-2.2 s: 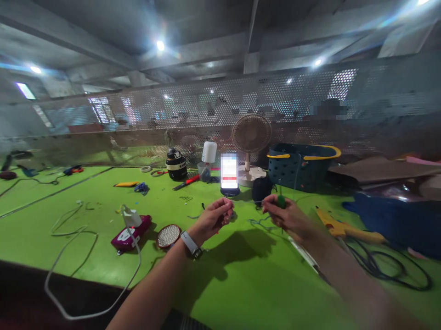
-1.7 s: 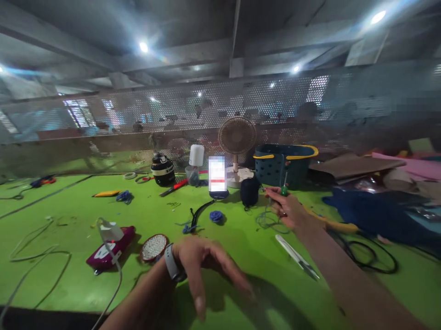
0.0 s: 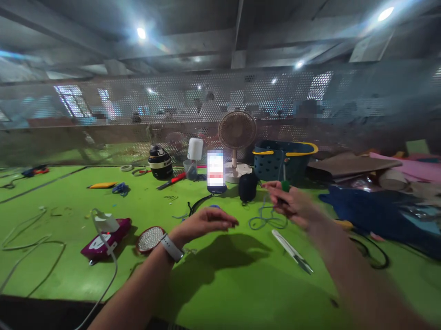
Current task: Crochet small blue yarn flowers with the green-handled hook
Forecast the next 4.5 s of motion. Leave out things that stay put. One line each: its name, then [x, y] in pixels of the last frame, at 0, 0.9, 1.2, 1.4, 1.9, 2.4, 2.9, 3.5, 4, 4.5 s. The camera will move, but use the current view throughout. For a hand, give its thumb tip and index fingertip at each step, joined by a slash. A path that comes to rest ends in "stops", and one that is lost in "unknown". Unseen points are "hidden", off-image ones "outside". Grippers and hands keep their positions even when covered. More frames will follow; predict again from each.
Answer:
green-handled crochet hook: [285, 186] [261, 202] [258, 217] [254, 212] [247, 219] [241, 226] [251, 222] [252, 222] [252, 213] [251, 211]
blue yarn strand: [264, 215] [241, 216] [236, 220] [240, 212] [233, 214] [233, 212] [238, 229] [238, 228] [236, 224] [235, 225]
left hand: [231, 235]/[236, 228] [233, 218]/[228, 223] [231, 216]/[227, 222] [234, 214]/[230, 214] [240, 222]/[234, 221] [237, 216]/[232, 221] [238, 227]/[238, 232] [238, 225]/[236, 232] [235, 214]/[234, 214] [235, 221]/[237, 228]
right hand: [270, 186]/[270, 184] [242, 205]/[242, 208] [241, 234]/[235, 233] [232, 222]/[227, 205] [236, 227]/[228, 209] [240, 224]/[233, 205] [241, 231]/[249, 240] [240, 235]/[248, 240] [232, 224]/[236, 230] [232, 218]/[234, 221]

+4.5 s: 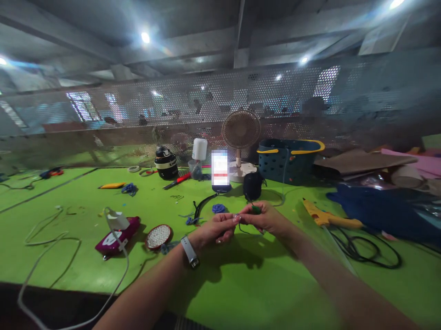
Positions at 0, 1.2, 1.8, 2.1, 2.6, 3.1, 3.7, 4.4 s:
green-handled crochet hook: [256, 209] [263, 211] [264, 200] [271, 203] [261, 208] [271, 201] stops
blue yarn strand: [240, 223] [238, 217] [235, 210] [234, 212] [236, 208] [248, 213] [249, 211] [240, 207]
left hand: [240, 219]/[242, 226] [239, 211]/[236, 217] [235, 209]/[234, 210] [233, 207]/[233, 209] [235, 211]/[238, 212] [238, 213]/[245, 223] [248, 222]/[248, 216] [237, 212]/[237, 214]
right hand: [237, 216]/[239, 220] [252, 198]/[247, 187] [250, 201]/[248, 204] [254, 197]/[248, 194] [243, 205]/[238, 199] [255, 197]/[250, 192] [260, 192]/[253, 187] [257, 191]/[253, 189]

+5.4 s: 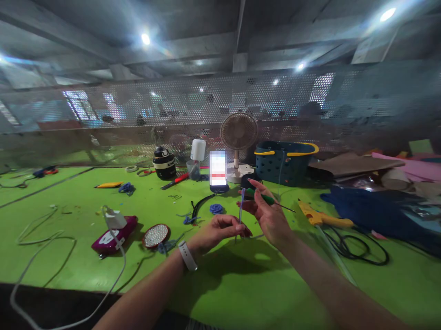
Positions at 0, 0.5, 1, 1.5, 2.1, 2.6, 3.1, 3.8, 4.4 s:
green-handled crochet hook: [267, 199] [259, 201] [262, 202] [255, 206] [258, 191] [250, 197] [254, 201] [252, 206] [254, 202]
blue yarn strand: [241, 209] [242, 209] [238, 206] [235, 210] [235, 207] [226, 221] [231, 209] [223, 217] [227, 208]
left hand: [245, 228]/[243, 236] [246, 225]/[247, 232] [234, 210]/[236, 204] [222, 200]/[231, 215] [205, 192]/[222, 186] [178, 182]/[197, 187] [230, 211]/[234, 216] [192, 189]/[207, 205] [224, 203]/[232, 201]
right hand: [255, 190]/[252, 179] [250, 195]/[247, 181] [252, 195]/[250, 181] [246, 200]/[241, 188] [261, 188]/[251, 183] [255, 193]/[245, 190] [253, 197]/[243, 194] [249, 201]/[238, 199] [251, 199]/[241, 195]

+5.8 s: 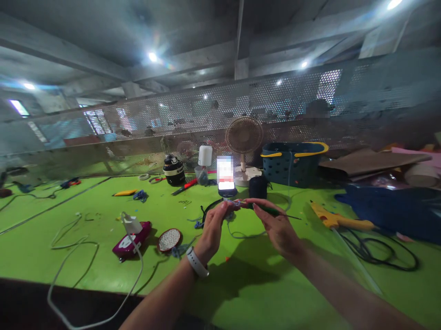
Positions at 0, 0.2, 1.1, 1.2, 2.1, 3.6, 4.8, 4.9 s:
green-handled crochet hook: [267, 210] [267, 210] [262, 214] [263, 214] [266, 214] [248, 212] stops
blue yarn strand: [233, 211] [235, 212] [238, 215] [239, 216] [233, 212] [224, 206] stops
left hand: [227, 203]/[239, 204] [232, 204]/[236, 200] [244, 217]/[222, 186] [239, 211]/[233, 190] [235, 207]/[222, 186] [227, 200]/[210, 184] stops
right hand: [253, 206]/[247, 201] [253, 206]/[248, 201] [245, 213]/[240, 207] [247, 211]/[242, 206] [248, 210]/[243, 203] [244, 214]/[238, 205] [243, 216]/[237, 209] [244, 216]/[237, 209]

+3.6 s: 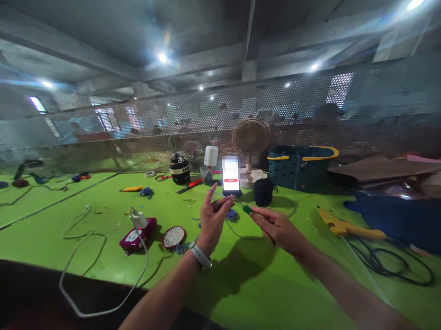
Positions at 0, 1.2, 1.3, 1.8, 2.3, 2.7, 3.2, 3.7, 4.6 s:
green-handled crochet hook: [254, 214] [254, 214] [254, 214] [255, 215] [255, 210] [268, 219] [263, 220] [266, 216] [268, 220]
blue yarn strand: [229, 206] [228, 204] [228, 204] [230, 210] [233, 207] [243, 217] [244, 216] [245, 212] [246, 218]
left hand: [233, 200]/[216, 184] [231, 198]/[216, 183] [230, 198]/[216, 183] [233, 200]/[219, 186] [234, 203]/[225, 194] [244, 210]/[229, 195] [248, 217]/[223, 196] [247, 216]/[238, 193] [246, 213]/[240, 198]
right hand: [249, 215]/[243, 207] [249, 218]/[242, 210] [249, 217]/[242, 210] [249, 219]/[243, 211] [260, 211]/[248, 204] [253, 221]/[249, 206] [250, 216]/[247, 211] [251, 211]/[247, 212] [250, 217]/[248, 209]

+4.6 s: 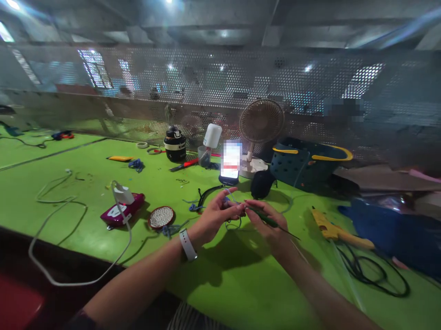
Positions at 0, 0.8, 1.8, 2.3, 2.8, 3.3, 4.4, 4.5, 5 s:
green-handled crochet hook: [266, 218] [267, 220] [273, 220] [271, 221] [274, 218] [268, 217] [279, 218] [279, 217] [278, 209]
blue yarn strand: [242, 212] [241, 213] [243, 209] [241, 208] [240, 207] [238, 206] stops
left hand: [244, 207]/[239, 189] [243, 211]/[223, 186] [244, 208]/[225, 178] [243, 209]/[218, 179] [243, 207]/[217, 176] [240, 208]/[221, 182] [234, 206]/[229, 182] [233, 206]/[230, 181] [236, 208]/[234, 181]
right hand: [247, 211]/[246, 202] [248, 213]/[247, 205] [251, 211]/[249, 206] [250, 214]/[249, 208] [254, 212]/[255, 208] [250, 212]/[250, 202] [260, 214]/[257, 210] [261, 214]/[259, 209] [265, 207]/[264, 201]

